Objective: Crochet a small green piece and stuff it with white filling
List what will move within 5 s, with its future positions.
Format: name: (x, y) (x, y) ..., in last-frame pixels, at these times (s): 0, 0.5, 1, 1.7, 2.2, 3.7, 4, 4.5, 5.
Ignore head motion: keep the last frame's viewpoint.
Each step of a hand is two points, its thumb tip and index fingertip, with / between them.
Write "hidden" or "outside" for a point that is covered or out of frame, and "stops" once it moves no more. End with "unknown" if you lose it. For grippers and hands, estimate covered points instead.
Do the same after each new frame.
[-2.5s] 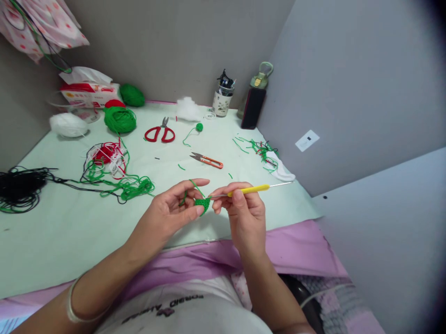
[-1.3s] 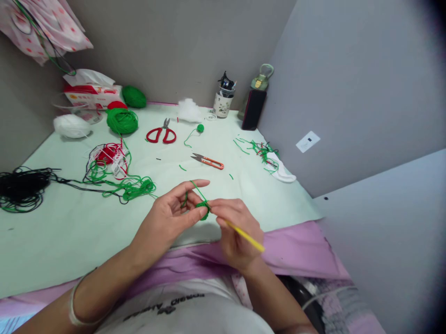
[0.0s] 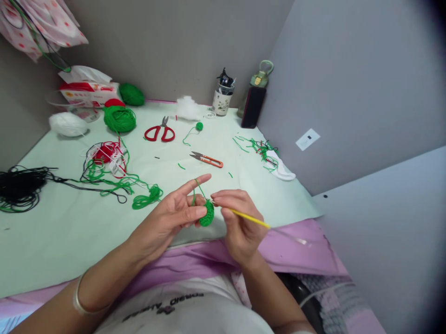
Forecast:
yellow-handled crochet hook: (249, 218) (263, 207) (249, 193) (239, 250) (246, 200) (219, 249) (251, 199) (253, 198) (248, 201)
small green crochet piece: (207, 213) (197, 208) (204, 210) (200, 206) (202, 209) (200, 205) (202, 209) stops
loose bunch of green yarn: (147, 198) (148, 200) (148, 200) (148, 200) (148, 200) (152, 203) (148, 208) (148, 206) (148, 204)
left hand: (212, 205)/(209, 175) (205, 199)/(211, 179) (209, 207)/(209, 180) (208, 205)/(204, 175) (210, 202)/(212, 181) (207, 201)/(204, 174) stops
right hand: (223, 208)/(214, 200) (238, 202)/(226, 199) (232, 192)/(222, 195) (213, 217)/(200, 211) (224, 196)/(213, 195) (207, 215)/(194, 210) (228, 198)/(214, 200) (235, 198)/(221, 204) (224, 199)/(213, 200)

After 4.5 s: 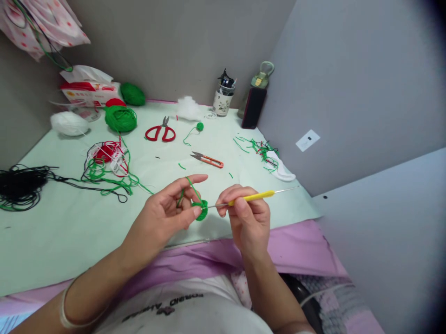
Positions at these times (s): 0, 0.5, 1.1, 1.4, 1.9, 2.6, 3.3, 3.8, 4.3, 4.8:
yellow-handled crochet hook: (254, 197) (248, 200) (258, 204) (269, 200) (259, 201) (259, 203) (246, 234) (263, 188) (261, 198) (264, 205)
small green crochet piece: (201, 211) (202, 209) (202, 206) (200, 208) (200, 209) (199, 207) (202, 199) (224, 192) (215, 208) (215, 203)
loose bunch of green yarn: (150, 204) (150, 202) (149, 202) (149, 202) (149, 202) (149, 202) (149, 202) (174, 201) (165, 197) (154, 193)
left hand: (204, 205)/(205, 176) (206, 203)/(209, 179) (209, 199)/(203, 170) (206, 197)/(203, 172) (206, 198)/(202, 172) (203, 198)/(199, 172) (205, 197)/(196, 166) (181, 175)/(183, 160) (166, 160)/(209, 157) (219, 203)/(221, 174)
right hand: (236, 197)/(222, 202) (225, 198)/(214, 199) (236, 200)/(224, 196) (250, 194)/(236, 193) (238, 198)/(225, 201) (236, 200)/(223, 201) (216, 210)/(213, 204) (240, 183)/(233, 183) (230, 196)/(223, 196) (231, 199)/(227, 197)

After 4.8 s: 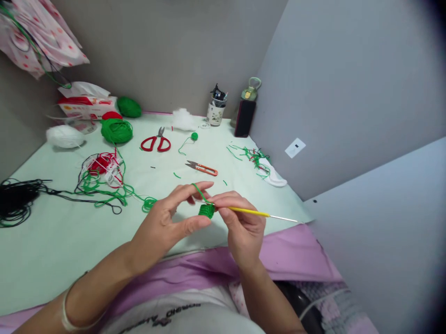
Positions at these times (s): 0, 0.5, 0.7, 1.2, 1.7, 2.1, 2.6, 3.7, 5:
yellow-handled crochet hook: (249, 212) (240, 205) (239, 203) (247, 201) (244, 200) (228, 198) (231, 200) (234, 201) (242, 209)
small green crochet piece: (206, 212) (199, 210) (198, 209) (196, 212) (196, 216) (202, 227) (199, 210) (211, 219) (207, 213)
loose bunch of green yarn: (149, 204) (148, 204) (148, 204) (148, 204) (148, 204) (148, 204) hidden (160, 205) (152, 204)
left hand: (209, 211)/(212, 184) (208, 212)/(207, 187) (204, 204)/(205, 185) (201, 202)/(204, 187) (201, 211)/(206, 195) (208, 223)/(208, 190) (197, 210)/(188, 174) (153, 168)/(159, 163) (211, 211)/(210, 179)
right hand: (220, 207)/(216, 206) (215, 201)/(209, 201) (220, 199)/(208, 199) (233, 199)/(218, 202) (225, 200)/(212, 208) (223, 196)/(212, 209) (225, 197)/(214, 207) (215, 207)/(216, 206) (218, 206)/(217, 202)

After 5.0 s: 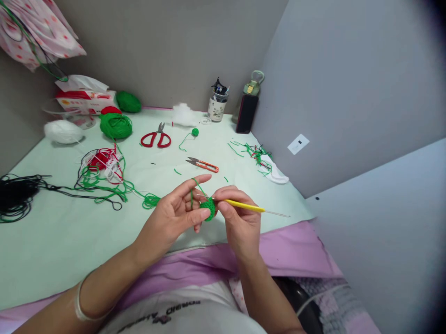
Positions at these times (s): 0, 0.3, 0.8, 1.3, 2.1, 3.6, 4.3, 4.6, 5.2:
yellow-handled crochet hook: (244, 206) (246, 207) (254, 197) (259, 212) (259, 205) (253, 219) (248, 202) (221, 247) (255, 214)
left hand: (211, 208)/(211, 175) (212, 208)/(208, 174) (209, 203)/(209, 180) (207, 205)/(208, 181) (205, 201)/(210, 182) (213, 203)/(212, 175) (215, 211)/(216, 181) (213, 198)/(214, 182) (213, 200)/(217, 190)
right hand: (219, 203)/(218, 199) (221, 202)/(215, 201) (233, 197)/(222, 203) (229, 205)/(217, 209) (230, 202)/(218, 207) (221, 209)/(212, 206) (224, 203)/(216, 206) (208, 215)/(197, 207) (226, 204)/(218, 200)

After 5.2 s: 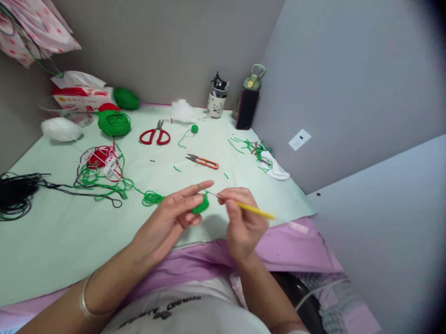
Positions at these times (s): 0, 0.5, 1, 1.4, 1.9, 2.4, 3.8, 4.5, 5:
yellow-handled crochet hook: (254, 210) (244, 192) (249, 193) (256, 195) (255, 218) (227, 245) (257, 206) (249, 208) (245, 188)
small green crochet piece: (201, 204) (209, 213) (203, 208) (200, 208) (202, 207) (201, 205) (198, 211) (202, 209) (195, 212)
left hand: (211, 196)/(216, 186) (211, 212)/(217, 186) (207, 204)/(211, 179) (205, 201)/(210, 179) (207, 200)/(211, 180) (210, 203)/(213, 183) (205, 207)/(210, 186) (207, 202)/(211, 183) (203, 208)/(217, 186)
right hand: (225, 200)/(216, 196) (228, 191)/(222, 195) (229, 192)/(221, 194) (234, 195)/(222, 200) (227, 207)/(213, 203) (210, 213)/(199, 206) (229, 204)/(216, 210) (222, 202)/(211, 202) (232, 187)/(223, 198)

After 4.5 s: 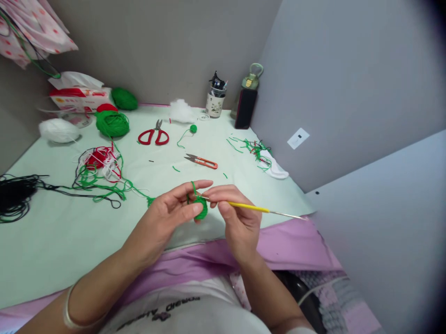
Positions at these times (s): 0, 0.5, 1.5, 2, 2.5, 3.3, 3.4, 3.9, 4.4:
yellow-handled crochet hook: (248, 207) (244, 187) (254, 211) (253, 200) (252, 190) (245, 207) (239, 230) (244, 205) (248, 188)
left hand: (206, 202)/(210, 183) (202, 207)/(216, 185) (201, 204)/(206, 182) (203, 201)/(206, 177) (199, 201)/(201, 179) (204, 201)/(207, 179) (205, 201)/(203, 176) (203, 204)/(212, 185) (204, 211)/(210, 189)
right hand: (220, 201)/(210, 201) (231, 186)/(222, 198) (224, 207)/(208, 205) (229, 197)/(217, 202) (230, 191)/(218, 197) (214, 202)/(204, 200) (208, 208)/(196, 203) (217, 199)/(206, 199) (229, 191)/(216, 198)

